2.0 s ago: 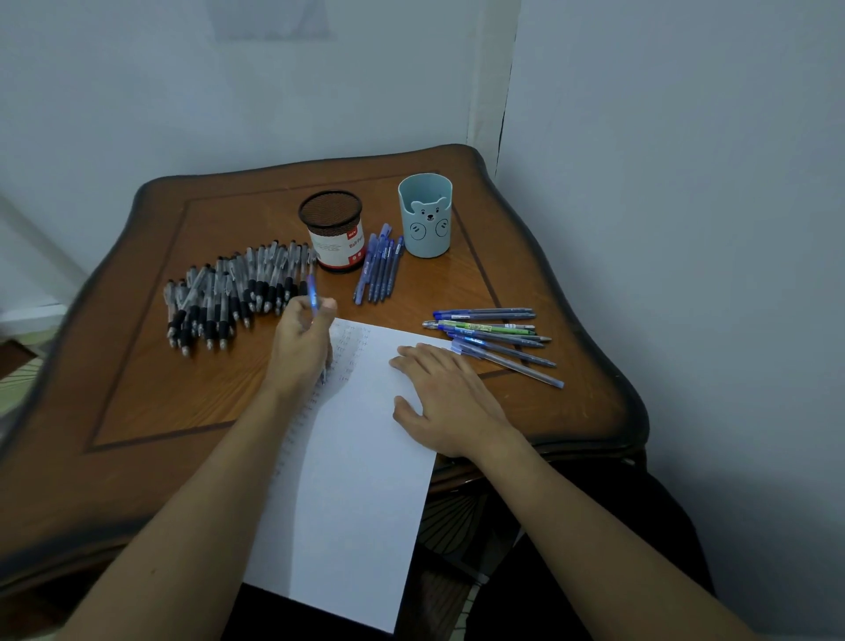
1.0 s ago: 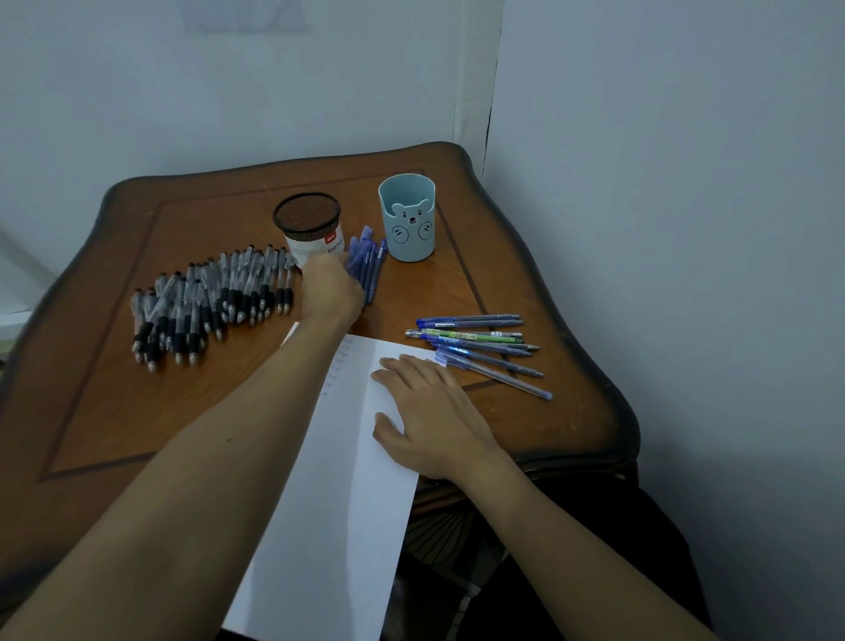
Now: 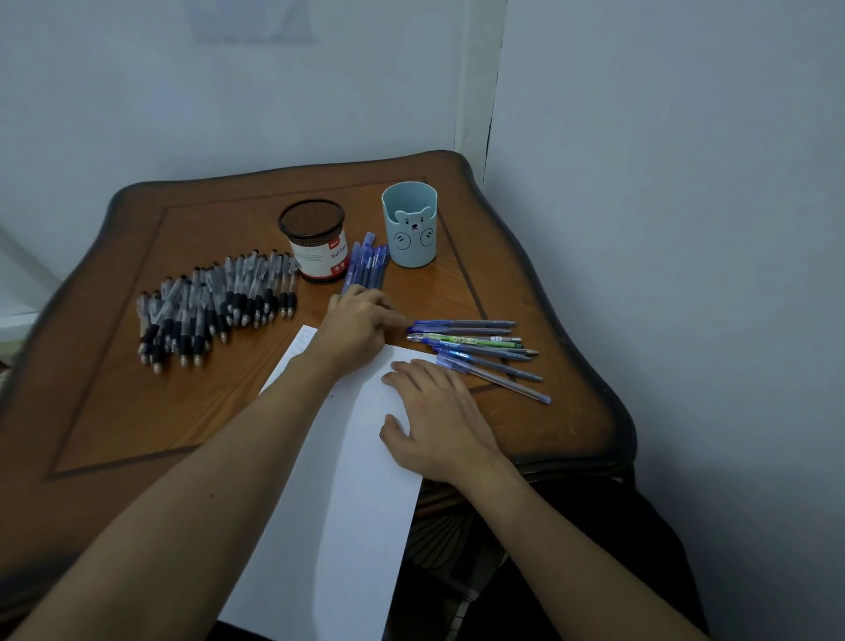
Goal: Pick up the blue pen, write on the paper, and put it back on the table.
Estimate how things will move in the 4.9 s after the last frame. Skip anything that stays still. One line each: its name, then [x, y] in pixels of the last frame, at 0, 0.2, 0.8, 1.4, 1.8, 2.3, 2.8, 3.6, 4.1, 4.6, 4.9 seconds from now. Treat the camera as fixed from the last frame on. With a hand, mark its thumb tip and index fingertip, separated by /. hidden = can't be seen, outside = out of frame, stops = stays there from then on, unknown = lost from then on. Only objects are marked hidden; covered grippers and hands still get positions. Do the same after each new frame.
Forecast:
blue ballpoint pen: [459, 329] [453, 330] [417, 316] [283, 353] [283, 355] [276, 349] [284, 368] [282, 356] [284, 358] [286, 363] [290, 364]
left hand: [376, 314]/[410, 310] [390, 318]/[414, 309] [368, 303]/[373, 302] [244, 308]/[247, 296] [245, 322]/[266, 295] [323, 341]/[304, 342] [330, 352]/[321, 354] [298, 378]/[288, 379] [304, 378]/[288, 380] [311, 377]/[296, 381] [310, 380]/[294, 383]

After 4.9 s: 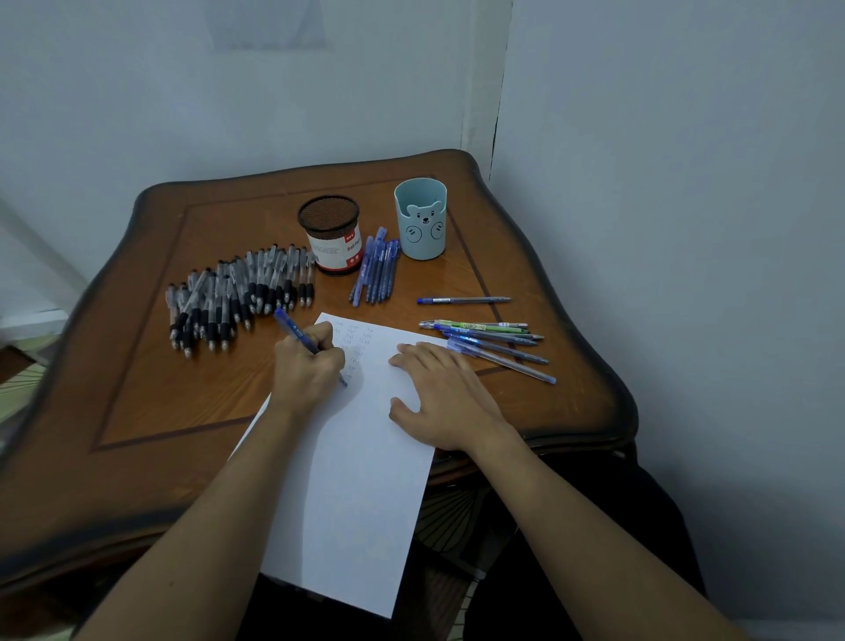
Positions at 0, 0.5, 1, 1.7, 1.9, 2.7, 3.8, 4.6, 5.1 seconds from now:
blue ballpoint pen: [312, 346] [307, 333] [356, 295] [367, 260] [378, 255] [378, 255] hidden hidden hidden
blue ballpoint pen: [463, 300] [463, 300] [463, 300] [463, 300] [463, 300] [422, 297] [297, 339] [302, 358] [294, 351]
left hand: [329, 363]/[316, 364] [332, 317]/[328, 316] [352, 287]/[366, 317] [368, 277]/[358, 247] [381, 279]/[388, 260] [389, 299]/[385, 295] [304, 306]/[309, 277] [338, 348]/[335, 355] [313, 367]/[301, 371]

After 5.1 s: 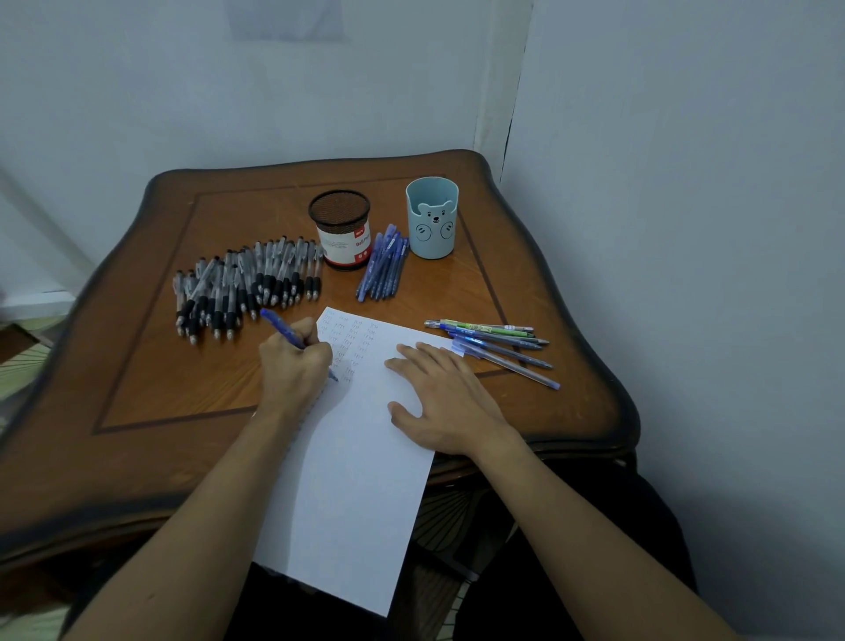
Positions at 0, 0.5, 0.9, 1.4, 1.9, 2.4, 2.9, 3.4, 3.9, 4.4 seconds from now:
blue ballpoint pen: [300, 344] [301, 343] [303, 345] [305, 346] [299, 339] [334, 333] [377, 259] [386, 251] [382, 256] hidden
clear white capped pen: [479, 326] [479, 326] [479, 326] [479, 326] [479, 326] [479, 326] [479, 326] [479, 326] [478, 325] [425, 316]
left hand: [317, 360]/[306, 364] [317, 360]/[305, 362] [321, 361]/[308, 362] [325, 361]/[309, 363] [322, 332]/[320, 332] [337, 297]/[354, 320] [370, 277]/[372, 269] [387, 266]/[381, 262] [392, 314]/[430, 311] [390, 317]/[394, 305]

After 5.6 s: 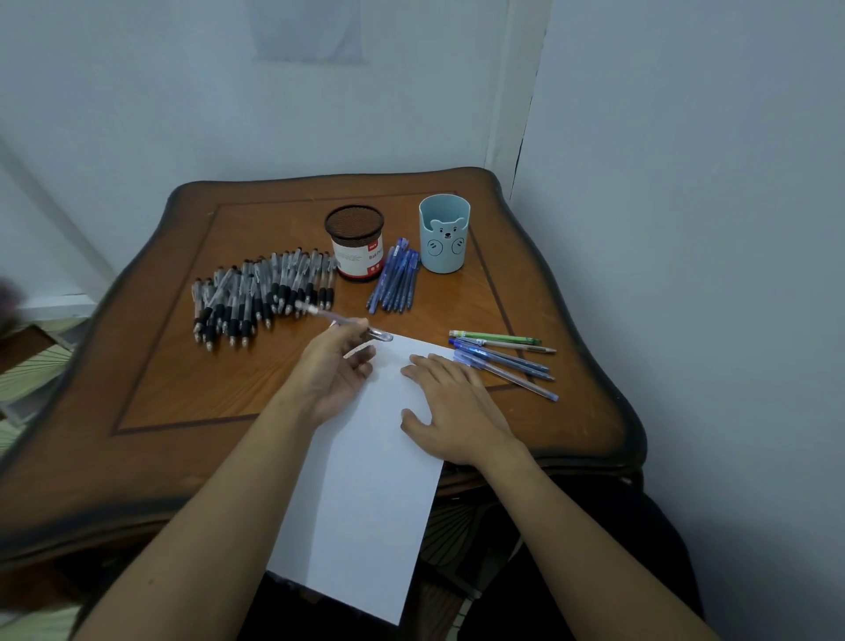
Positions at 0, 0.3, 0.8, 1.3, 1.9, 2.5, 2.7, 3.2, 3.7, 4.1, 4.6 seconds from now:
clear white capped pen: [343, 321] [338, 337] [359, 347] [295, 344] [293, 358] [304, 360] [304, 360] [308, 362] [311, 363] [301, 358] [313, 348]
clear pen cap: hidden hidden hidden [430, 388] [434, 369] [431, 363] stops
left hand: [370, 324]/[372, 324] [357, 336]/[373, 343] [373, 333]/[379, 354] [323, 336]/[319, 340] [328, 365]/[316, 371] [321, 376]/[310, 378] [324, 376]/[312, 378] [328, 377]/[315, 379] [330, 378]/[318, 381] [332, 370]/[320, 374] [342, 353]/[344, 349]
right hand: [403, 406]/[401, 363] [411, 384]/[417, 341] [394, 358]/[397, 353] [422, 384]/[423, 374] [433, 365]/[431, 348] [381, 413]/[376, 378] [383, 418]/[373, 388] [382, 423]/[372, 389] [376, 433]/[367, 387] [382, 408]/[374, 374] [422, 361]/[428, 349]

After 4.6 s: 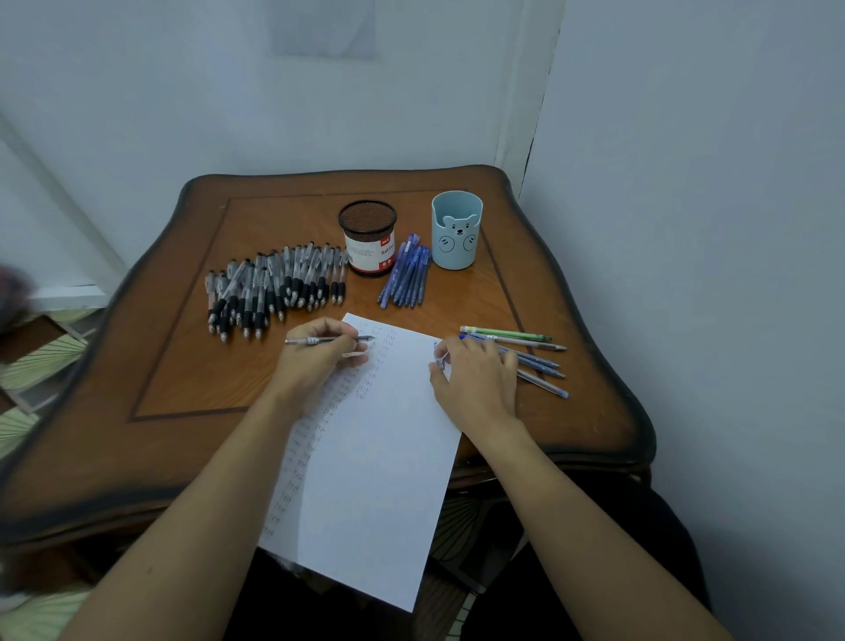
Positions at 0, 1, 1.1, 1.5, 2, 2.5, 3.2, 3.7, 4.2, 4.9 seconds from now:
clear white capped pen: [327, 340] [340, 328] [351, 331] [371, 341] [358, 315] [391, 272] [402, 269] stops
clear pen cap: [440, 357] [421, 351] [415, 350] [412, 353] hidden hidden hidden hidden hidden hidden
green pen: [506, 333] [506, 333] [506, 333] [506, 333] [506, 333] [506, 333] [506, 333] [506, 333] [478, 323] [429, 338]
slim white and brown pen: [518, 342] [518, 342] [518, 342] [518, 342] [518, 342] [518, 342] [518, 342] [518, 342] [495, 333] [450, 335]
small bunch of blue pens: [522, 363] [522, 363] [522, 363] [522, 363] [522, 363] [522, 363] [522, 363] [522, 363] [507, 356] [473, 354]
white sheet of paper: [371, 453] [371, 453] [371, 453] [371, 453] [371, 452] [378, 447] [378, 445] [372, 442] [372, 426] [371, 423]
left hand: [355, 346]/[357, 342] [367, 329]/[367, 334] [375, 334]/[375, 339] [395, 341]/[395, 344] [342, 303]/[368, 313] [397, 270]/[393, 273] [390, 296]/[379, 282] [395, 345]/[375, 319] [393, 337]/[373, 314] [389, 339]/[393, 327]
right hand: [434, 355]/[439, 343] [425, 351]/[421, 344] [422, 351]/[418, 345] [422, 356]/[416, 349] [418, 385]/[414, 352] [427, 380]/[417, 350] [426, 383]/[417, 349] [441, 358]/[432, 333] [457, 334]/[470, 309] [437, 361]/[431, 339]

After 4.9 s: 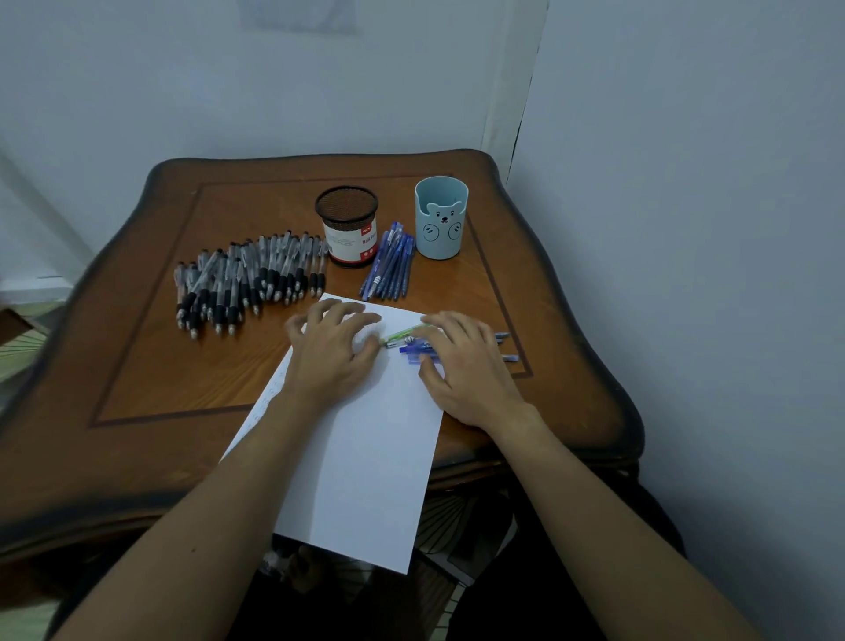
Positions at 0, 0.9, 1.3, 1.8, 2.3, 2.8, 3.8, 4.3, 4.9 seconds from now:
green pen: [412, 333] [331, 311] [301, 325] [287, 341] [295, 342] [296, 344] [311, 335] [281, 311] outside
slim white and brown pen: [433, 330] [420, 301] stops
left hand: [371, 333]/[376, 321] [288, 287]/[298, 295] [312, 316]/[320, 312] [312, 350]/[301, 354] [312, 351]/[301, 358] [316, 354]/[303, 359] [340, 335]/[334, 324] [306, 309]/[309, 319] outside
right hand: [422, 356]/[415, 333] [405, 410]/[398, 366] [403, 413]/[396, 366] [404, 413]/[398, 365] [403, 414]/[399, 366] [403, 414]/[399, 367] [403, 413]/[398, 367] [363, 394]/[363, 350] outside

